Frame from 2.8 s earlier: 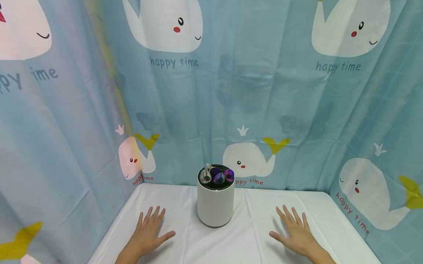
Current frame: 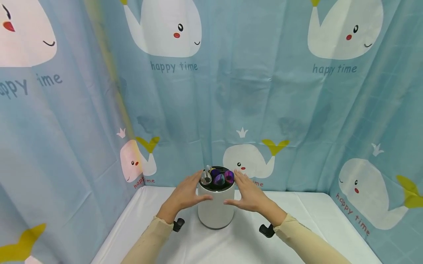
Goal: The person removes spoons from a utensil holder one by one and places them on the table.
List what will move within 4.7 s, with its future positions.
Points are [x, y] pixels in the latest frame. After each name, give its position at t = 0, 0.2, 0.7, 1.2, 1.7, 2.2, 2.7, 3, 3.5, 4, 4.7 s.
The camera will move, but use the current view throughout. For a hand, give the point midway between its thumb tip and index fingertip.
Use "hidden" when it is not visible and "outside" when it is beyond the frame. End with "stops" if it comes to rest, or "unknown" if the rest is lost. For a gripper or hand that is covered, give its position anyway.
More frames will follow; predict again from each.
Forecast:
white cylindrical utensil holder: [216, 203] [216, 203] [217, 204] [225, 206] [232, 207] stops
slim iridescent spoon with blue handle: [229, 177] [230, 177] [230, 177] [240, 179] [248, 180] [250, 180] [250, 180] [249, 180] [250, 178] [254, 169] [270, 163]
iridescent spoon with ornate handle: [219, 180] [220, 180] [221, 180] [230, 182] [238, 183] stops
dark purple long spoon: [215, 174] [216, 174] [216, 174] [225, 175] [234, 177] stops
left hand: [203, 185] [203, 184] [204, 184] [213, 186] [222, 187] stops
right hand: [224, 188] [222, 186] [222, 186] [231, 188] [241, 190] [243, 189] [249, 183] [249, 185] [249, 182] [255, 173] [276, 160]

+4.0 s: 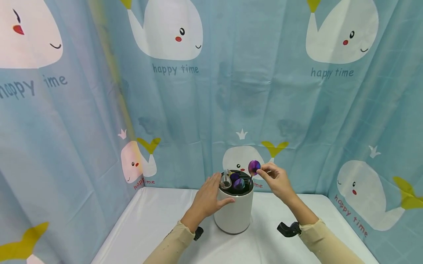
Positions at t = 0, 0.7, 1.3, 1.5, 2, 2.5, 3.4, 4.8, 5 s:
slim iridescent spoon with blue handle: [254, 169] [270, 164] [267, 198] [266, 210] [265, 222] [263, 231] stops
right hand: [255, 173] [275, 161] [268, 188] [265, 199] [262, 209] [258, 217] [261, 215] [241, 186] [239, 188]

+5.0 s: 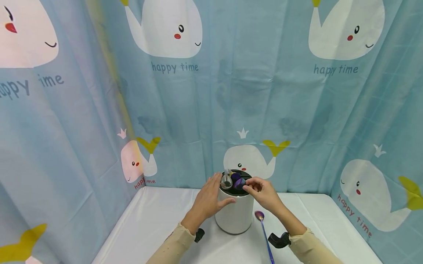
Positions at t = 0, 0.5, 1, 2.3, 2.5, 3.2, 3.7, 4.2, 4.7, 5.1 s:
iridescent spoon with ornate handle: [240, 184] [240, 184] [243, 179] [267, 164] [271, 165] [272, 195] [274, 207] [275, 216] [275, 228] [275, 232]
right hand: [240, 189] [241, 189] [245, 182] [277, 158] [280, 159] [275, 185] [274, 196] [274, 202] [271, 213] [270, 216]

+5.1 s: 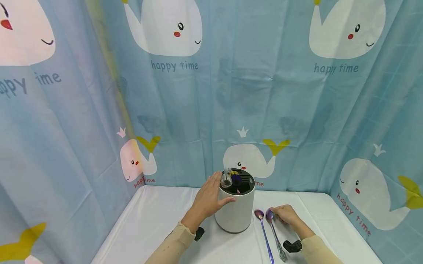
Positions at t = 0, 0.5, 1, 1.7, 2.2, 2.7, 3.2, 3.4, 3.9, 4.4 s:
dark purple long spoon: [237, 179] [237, 179] [237, 179] [237, 179] [237, 179] [237, 179] [238, 179] [239, 178] [241, 175] [246, 167]
right hand: [269, 214] [271, 215] [272, 200] [252, 179] [240, 182] [237, 186] [238, 187] [239, 186] [241, 183] [247, 175]

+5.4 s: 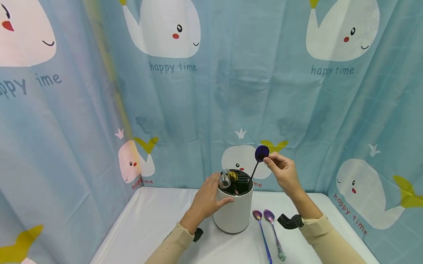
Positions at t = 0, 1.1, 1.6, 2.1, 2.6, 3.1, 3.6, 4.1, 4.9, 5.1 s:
dark purple long spoon: [259, 160] [266, 186] [276, 201] [282, 213] [286, 226] [287, 231] [287, 232] [285, 231] [283, 224] [283, 224]
right hand: [261, 161] [269, 179] [275, 192] [279, 202] [279, 211] [279, 216] [279, 217] [281, 219] [277, 206] [271, 200]

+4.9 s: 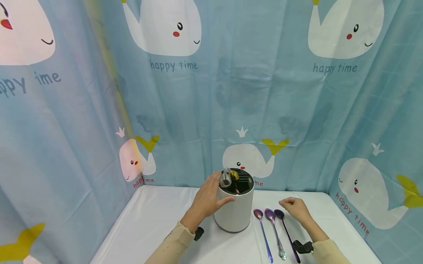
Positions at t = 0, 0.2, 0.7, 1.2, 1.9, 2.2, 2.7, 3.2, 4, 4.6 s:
gold spoon: [235, 175] [235, 175] [235, 175] [235, 175] [235, 175] [234, 176] [234, 176] [236, 176] [241, 168] [249, 162]
right hand: [278, 205] [272, 199] [257, 186] [241, 177] [235, 180] [234, 181] [234, 182] [235, 182] [241, 175] [248, 167]

